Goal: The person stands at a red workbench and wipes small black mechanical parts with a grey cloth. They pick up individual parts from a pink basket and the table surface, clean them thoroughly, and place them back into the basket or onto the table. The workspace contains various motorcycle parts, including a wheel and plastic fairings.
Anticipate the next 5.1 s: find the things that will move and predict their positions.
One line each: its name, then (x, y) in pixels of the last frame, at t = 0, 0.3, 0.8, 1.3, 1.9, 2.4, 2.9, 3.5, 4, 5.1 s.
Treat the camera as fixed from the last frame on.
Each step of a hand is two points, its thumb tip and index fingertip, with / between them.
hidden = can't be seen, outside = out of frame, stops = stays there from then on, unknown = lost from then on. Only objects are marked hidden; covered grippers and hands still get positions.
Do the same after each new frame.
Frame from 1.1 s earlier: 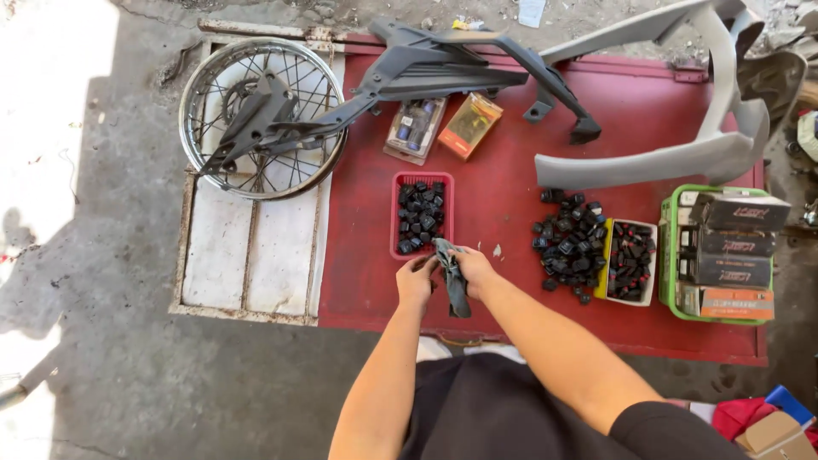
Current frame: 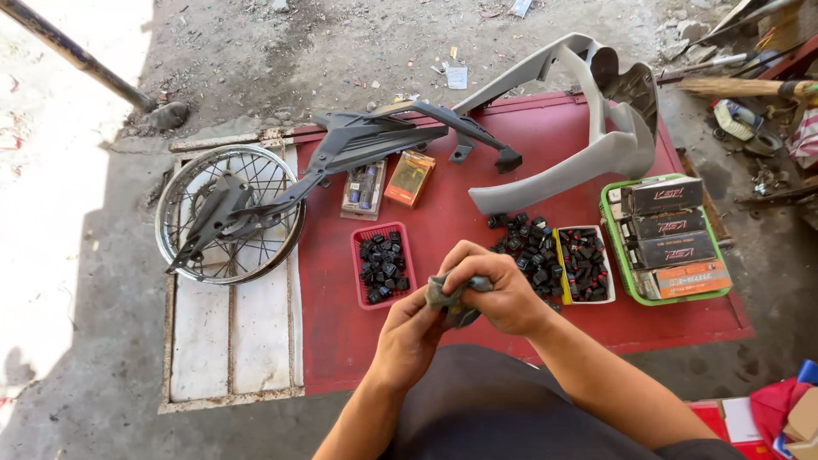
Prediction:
grey cloth: (455, 296) (510, 255) (472, 269) (457, 275) (456, 286) (459, 295) (483, 282) (474, 303) (493, 292) (456, 328)
small black mechanical part: hidden (450, 286) (454, 288) hidden hidden hidden hidden hidden (469, 287) hidden
left hand: (434, 300)/(455, 288) (437, 291)/(446, 275) (442, 292)/(436, 274) (446, 297)/(446, 287) (453, 301)/(452, 285) (452, 289)/(454, 283) (450, 293)/(447, 285) (475, 310)/(457, 276) (478, 307)/(466, 275) (432, 314)/(435, 316)
right hand: (453, 295)/(449, 296) (517, 241)/(521, 216) (476, 249)/(465, 243) (470, 274)/(461, 267) (473, 287)/(466, 271) (471, 293)/(475, 260) (491, 281)/(491, 249) (486, 293)/(474, 266) (500, 254)/(492, 260) (458, 326)/(453, 313)

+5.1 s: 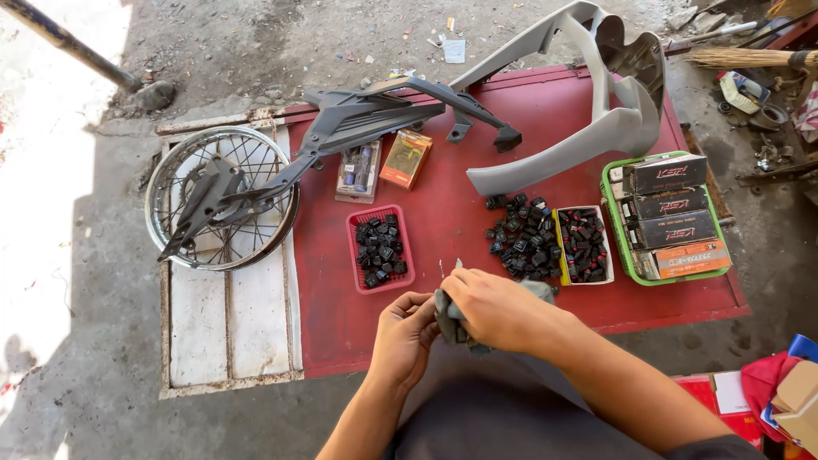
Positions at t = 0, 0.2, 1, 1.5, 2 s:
grey cloth: (455, 316) (434, 306) (447, 319) (488, 274) (486, 271)
small black mechanical part: hidden hidden (428, 301) (475, 254) hidden
left hand: (431, 299)/(434, 302) (409, 287)/(408, 290) (428, 288)/(431, 301) (479, 256)/(465, 252) (475, 242)/(478, 252)
right hand: (458, 313)/(453, 299) (443, 298)/(426, 287) (438, 287)/(440, 305) (491, 258)/(503, 249) (480, 256)/(480, 249)

